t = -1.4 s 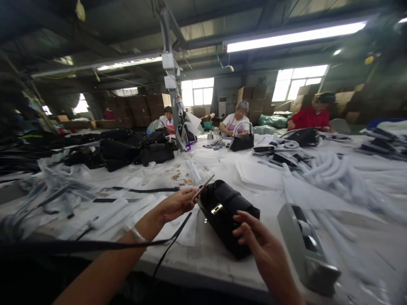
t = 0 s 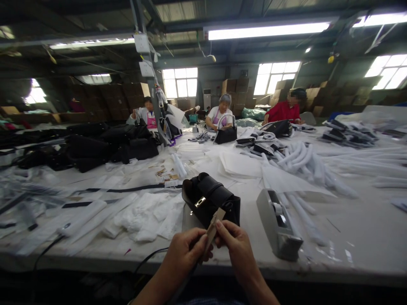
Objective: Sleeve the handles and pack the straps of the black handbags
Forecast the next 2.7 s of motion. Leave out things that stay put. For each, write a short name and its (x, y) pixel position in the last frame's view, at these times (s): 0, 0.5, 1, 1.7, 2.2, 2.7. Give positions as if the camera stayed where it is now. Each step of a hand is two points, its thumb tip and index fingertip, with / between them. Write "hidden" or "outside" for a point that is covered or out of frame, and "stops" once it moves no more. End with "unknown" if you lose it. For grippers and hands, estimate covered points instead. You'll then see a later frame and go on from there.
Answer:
black handbag with gold clasp: (211, 199) (211, 199) (211, 199) (211, 199) (211, 199) (216, 207)
brown paper tag: (213, 231) (162, 232) (189, 228) (189, 236) (129, 256) (176, 186)
left hand: (210, 235)/(215, 240) (166, 230)/(170, 235) (185, 234)/(191, 236) (187, 230)/(194, 246) (121, 267)/(121, 265) (186, 194)/(182, 179)
right hand: (217, 221)/(213, 235) (206, 222)/(202, 225) (188, 225)/(184, 232) (194, 226)/(190, 237) (221, 218)/(215, 218) (231, 225)/(238, 213)

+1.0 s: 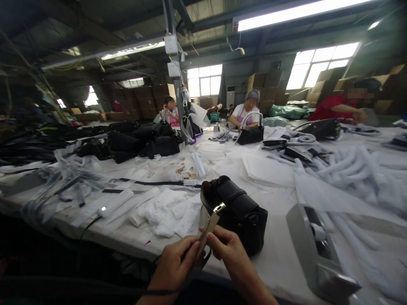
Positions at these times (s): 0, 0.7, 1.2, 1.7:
brown paper tag: (207, 236) (206, 245) (149, 249) (195, 187)
left hand: (203, 243)/(208, 245) (205, 240)/(212, 258) (141, 258)/(141, 255) (205, 198)/(202, 181)
right hand: (206, 234)/(201, 239) (213, 236)/(207, 246) (244, 232)/(236, 230) (254, 241)/(264, 228)

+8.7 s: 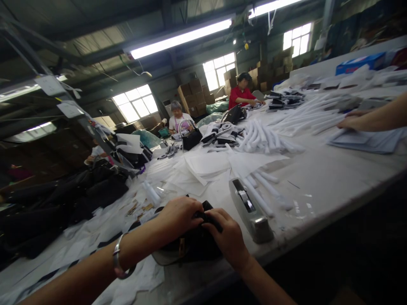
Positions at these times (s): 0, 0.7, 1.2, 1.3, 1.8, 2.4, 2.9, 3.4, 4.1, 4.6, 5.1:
black strap in translucent sleeve: (169, 229) (165, 235) (167, 240) (166, 240) (161, 239) (152, 237) (144, 249) (144, 246) (144, 247) (144, 253) (149, 252)
left hand: (200, 219)/(202, 216) (210, 211)/(213, 206) (207, 215)/(213, 207) (206, 216)/(209, 205) (203, 219)/(209, 213) (199, 226)/(205, 222) (204, 242)/(206, 234) (199, 242)/(201, 233) (199, 243)/(202, 233) (201, 243)/(201, 227) (201, 231)/(197, 229)
right hand: (206, 222)/(205, 214) (204, 224)/(205, 214) (203, 223)/(204, 213) (203, 224)/(205, 213) (204, 225)/(205, 216) (206, 227)/(206, 225) (211, 236)/(210, 237) (237, 240)/(236, 243) (242, 240)/(239, 242) (210, 236)/(209, 230) (208, 234)/(207, 232)

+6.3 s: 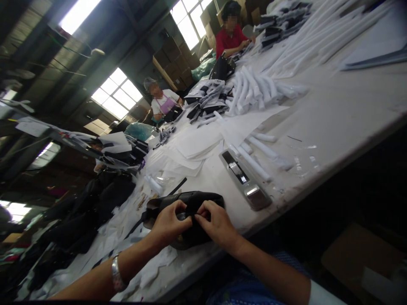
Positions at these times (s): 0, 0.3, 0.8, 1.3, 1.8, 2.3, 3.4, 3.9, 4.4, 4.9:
black handbag with gold clasp: (186, 220) (186, 221) (185, 217) (184, 217) (178, 219) (179, 216) (122, 274) stops
black strap in translucent sleeve: (137, 244) (138, 240) (139, 239) (142, 236) (137, 242) (141, 238) (150, 244) (36, 267) outside hidden
left hand: (191, 216)/(188, 214) (190, 217)/(190, 213) (190, 217)/(190, 213) (190, 219)/(189, 212) (189, 219)/(188, 214) (189, 217)/(189, 211) (119, 242)/(126, 234) (0, 232)/(35, 216) (89, 239)/(120, 218) (74, 243)/(105, 215)
right hand: (199, 216)/(199, 216) (197, 216)/(200, 215) (198, 217)/(200, 217) (197, 217)/(199, 216) (195, 217)/(198, 216) (196, 218)/(197, 218) (157, 240)/(162, 230) outside unknown

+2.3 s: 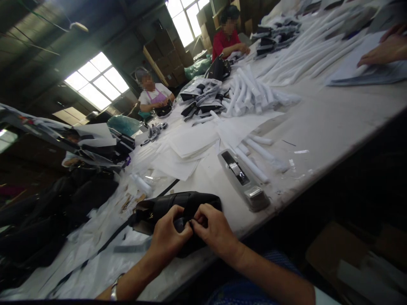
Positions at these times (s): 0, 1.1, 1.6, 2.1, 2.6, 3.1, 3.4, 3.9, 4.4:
black handbag with gold clasp: (179, 220) outside stops
black strap in translucent sleeve: (132, 248) (142, 253) outside hidden hidden (167, 300) (174, 273) (174, 251) (138, 262)
left hand: (187, 221)/(187, 214) (99, 253)/(108, 243) outside (73, 264)/(117, 230) (41, 267)/(88, 224) (117, 232)/(134, 226) (85, 226)/(91, 216) (95, 236)/(87, 215) (83, 240)/(99, 217)
right hand: (196, 222)/(197, 222) (155, 250)/(159, 238) unknown

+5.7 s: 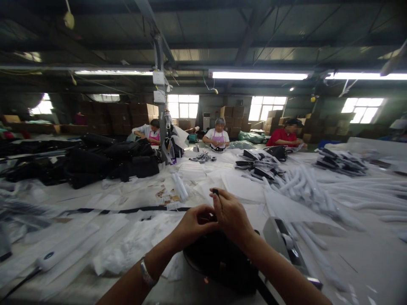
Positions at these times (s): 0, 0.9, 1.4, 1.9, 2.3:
black strap in translucent sleeve: (262, 286) (255, 205) (248, 217) (240, 214) (245, 216)
left hand: (222, 225)/(219, 216) (226, 218)/(226, 208) (225, 220)/(227, 217) stops
right hand: (213, 196)/(205, 195) (237, 201)/(233, 198) (240, 212)/(233, 214) (244, 208)/(239, 207) (239, 213)/(234, 217)

